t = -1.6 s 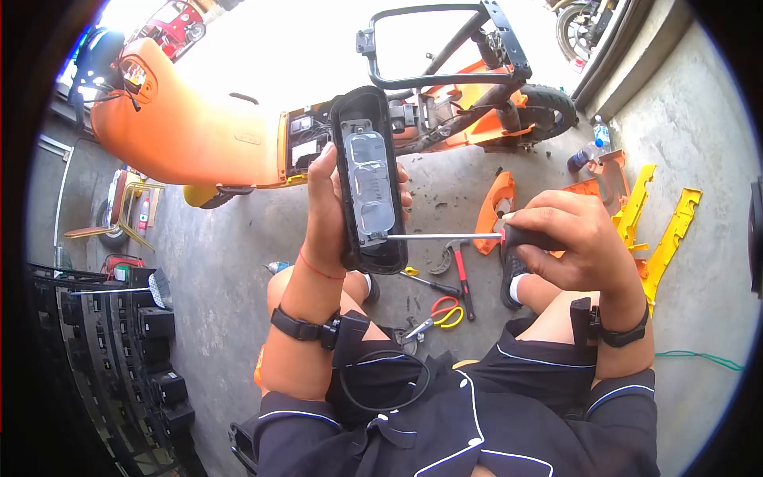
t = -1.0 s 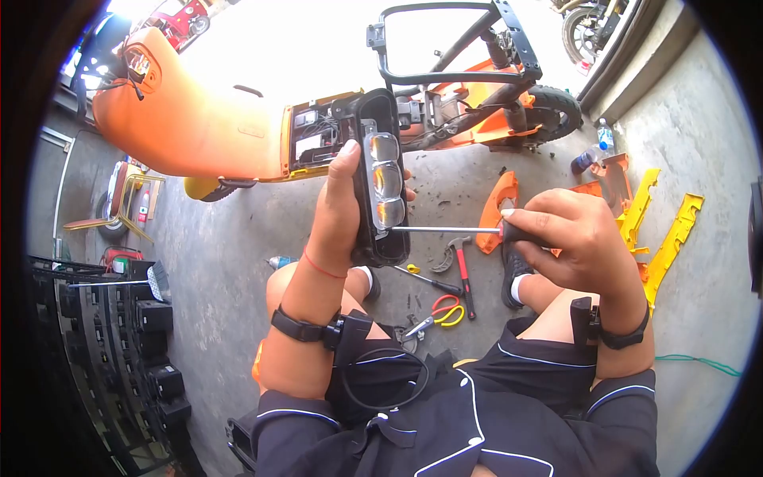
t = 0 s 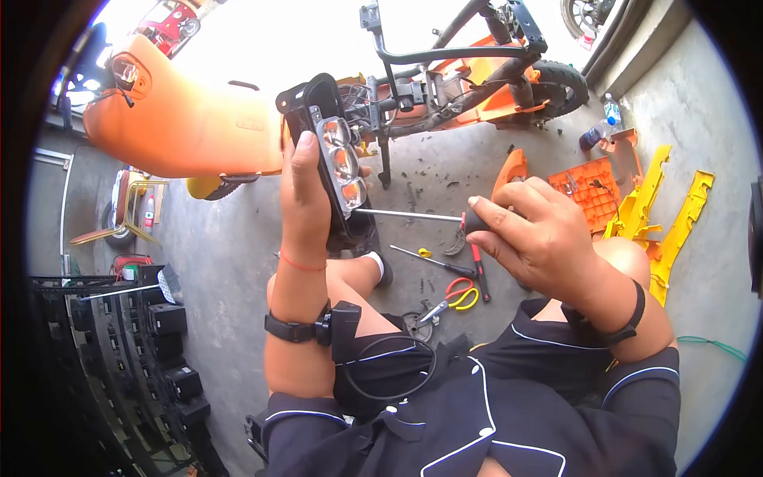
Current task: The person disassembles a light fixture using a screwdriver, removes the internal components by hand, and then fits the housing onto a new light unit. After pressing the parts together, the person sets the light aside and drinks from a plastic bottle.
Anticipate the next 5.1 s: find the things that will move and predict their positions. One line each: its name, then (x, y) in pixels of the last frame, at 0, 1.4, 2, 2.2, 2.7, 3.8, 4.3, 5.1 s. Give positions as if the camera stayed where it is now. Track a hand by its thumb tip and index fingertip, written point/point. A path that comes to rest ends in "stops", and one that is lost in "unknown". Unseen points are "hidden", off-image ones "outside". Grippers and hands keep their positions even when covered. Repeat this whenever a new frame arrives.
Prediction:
black light fixture with three clear lenses: (331, 161) (350, 178) (357, 183) (353, 182) (347, 181) (361, 191) (366, 198) (371, 194)
screwdriver with red and black handle: (453, 218) (464, 177) (458, 232) (459, 236) (458, 249) (455, 247) (459, 254) (498, 201)
left hand: (306, 132)/(339, 129) (312, 145)/(356, 147) (328, 145)/(364, 158) (327, 147)/(360, 156) (319, 152)/(355, 158) (344, 156)/(363, 166) (349, 166)/(374, 175) (325, 159)/(369, 143)
right hand: (481, 241)/(485, 207) (515, 165)/(520, 136) (489, 248)/(491, 221) (488, 255)/(496, 232) (479, 262)/(482, 246) (470, 266)/(490, 253) (469, 266)/(476, 261) (531, 219)/(529, 218)

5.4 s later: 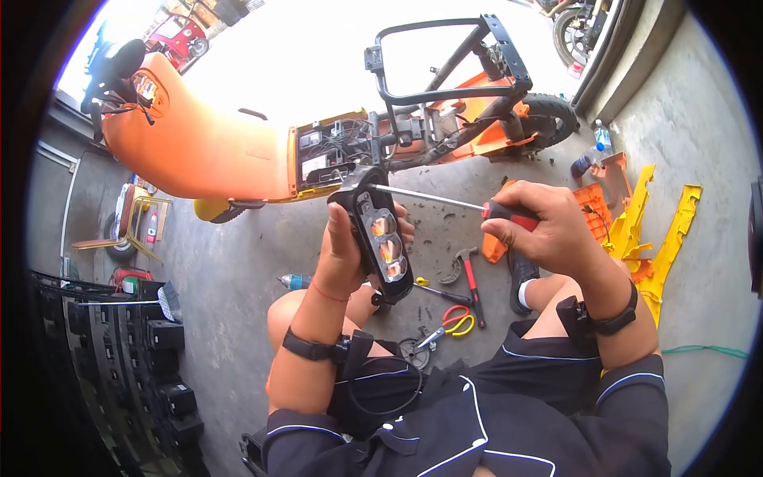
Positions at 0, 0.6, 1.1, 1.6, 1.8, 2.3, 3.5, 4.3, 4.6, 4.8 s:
black light fixture with three clear lenses: (379, 236) (378, 237) (377, 239) (373, 239) (368, 232) (352, 218) (344, 218) (344, 216) (351, 225) (346, 220)
screwdriver with red and black handle: (471, 206) (467, 217) (460, 231) (460, 253) (460, 257) (451, 244) (438, 254) (441, 243) (449, 255) (445, 248)
left hand: (325, 203)/(391, 202) (327, 196)/(390, 205) (334, 198)/(376, 196) (360, 206)/(375, 207) (364, 214)/(367, 205) (360, 206)/(352, 206) (346, 213)/(341, 191) (345, 212)/(343, 195) (356, 220)/(348, 199) (345, 214)/(348, 204)
right hand: (485, 232)/(499, 210) (487, 238)/(496, 215) (481, 254)/(490, 229) (471, 267)/(488, 263) (473, 251)/(476, 272) (465, 266)/(474, 246) (463, 285)/(459, 267) (464, 264)/(466, 240) (471, 269)/(465, 265) (471, 264)/(468, 242)

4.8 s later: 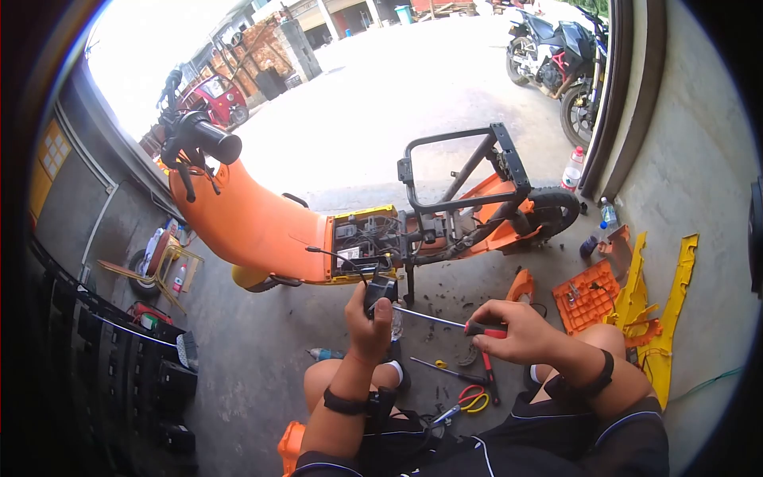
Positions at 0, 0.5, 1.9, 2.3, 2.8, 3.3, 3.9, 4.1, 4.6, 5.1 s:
screwdriver with red and black handle: (457, 324) (460, 326) (464, 330) (466, 323) (464, 322) (457, 328) (464, 342) (457, 332) (464, 334) (511, 264)
left hand: (383, 297)/(384, 290) (390, 298)/(385, 282) (386, 299)/(390, 284) (384, 295)/(391, 286) (386, 300)/(387, 281) (379, 296)/(388, 284) (390, 313)/(390, 293) (379, 296)/(383, 282) (389, 304)/(390, 291) (321, 268)/(366, 267)
right hand: (476, 335)/(475, 320) (476, 341)/(471, 335) (475, 340)/(474, 333) (478, 338)/(481, 319) (474, 339)/(480, 314) (473, 345)/(476, 332) (478, 333)/(474, 357) (467, 341)/(472, 346) (476, 329)/(475, 350) (521, 267)/(515, 279)

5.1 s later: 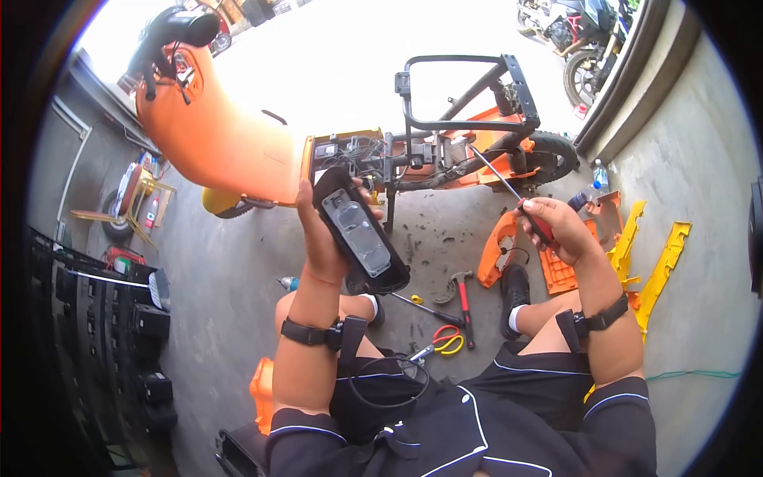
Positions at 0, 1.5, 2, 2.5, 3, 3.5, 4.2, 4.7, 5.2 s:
black light fixture with three clear lenses: (359, 231) (436, 222) (427, 228) (384, 218) (354, 208) (376, 221) (367, 227) (370, 237) (377, 210)
screwdriver with red and black handle: (516, 198) (469, 266) (456, 279) (428, 238) (466, 288) (472, 305) (462, 302) stops
left hand: (299, 180)/(353, 181) (365, 182)/(399, 190) (360, 184)/(391, 193) (372, 201)/(373, 194) (343, 190)/(329, 175) (363, 193)/(355, 174) (362, 195)/(350, 187) (362, 202)/(357, 194) (363, 209)/(364, 200)
right hand: (527, 203)/(518, 215) (489, 237)/(453, 237) (475, 249)/(438, 253) (435, 245)/(420, 229) (463, 291)/(461, 293) (466, 313)/(473, 307) (460, 309)/(467, 304) (464, 310)/(474, 306) (475, 311)/(490, 302)

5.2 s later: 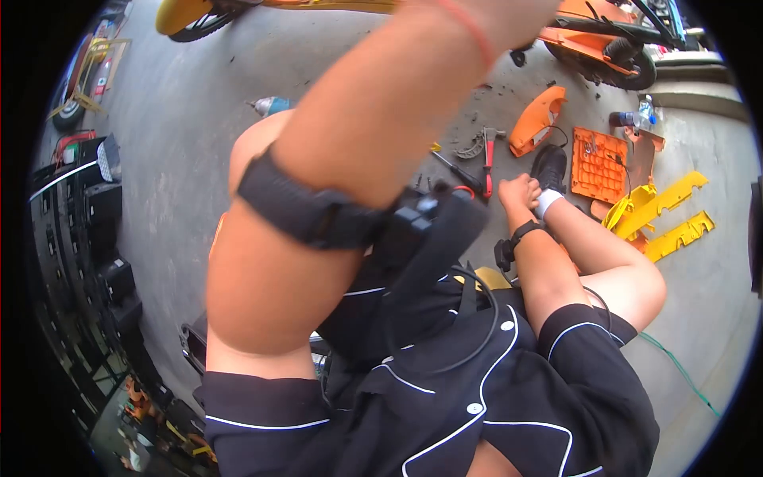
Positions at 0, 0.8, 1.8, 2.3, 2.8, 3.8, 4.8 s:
black light fixture with three clear lenses: (545, 1) outside (567, 7) (568, 1) (576, 13) (590, 51) (577, 39)
left hand: outside outside (580, 27)/outside (592, 29)/outside (586, 32)/outside (614, 49)/(589, 17) (590, 48)/(567, 7)
right hand: (506, 183)/(523, 178) (733, 165)/(702, 199) unknown

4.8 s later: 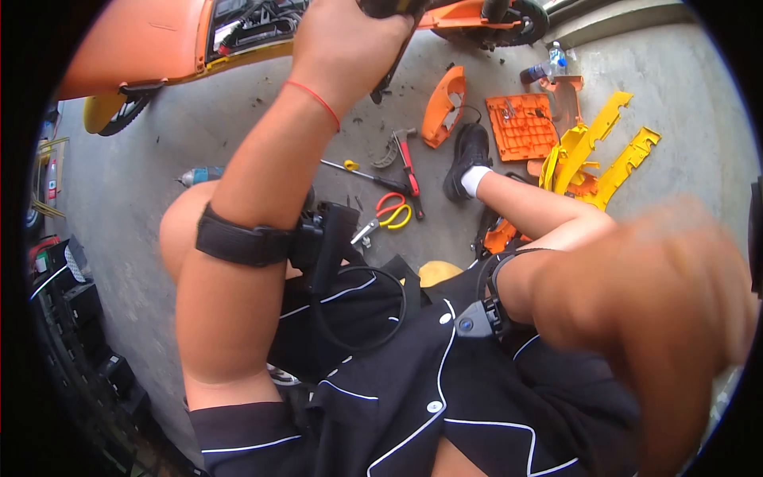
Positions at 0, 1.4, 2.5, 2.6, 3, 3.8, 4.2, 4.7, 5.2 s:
black light fixture with three clear lenses: (397, 18) (361, 27) (417, 94) (420, 90) (408, 80) (365, 71) (351, 72) (422, 12) (414, 5)
left hand: (409, 20)/outside outside outside outside outside outside outside outside outside
right hand: (675, 262)/(671, 274) (654, 114)/(612, 158) (619, 189)/(575, 200) (654, 202)/(569, 204) (591, 240)/(549, 215) (506, 110)/(484, 74) (465, 109)/(475, 106) unknown

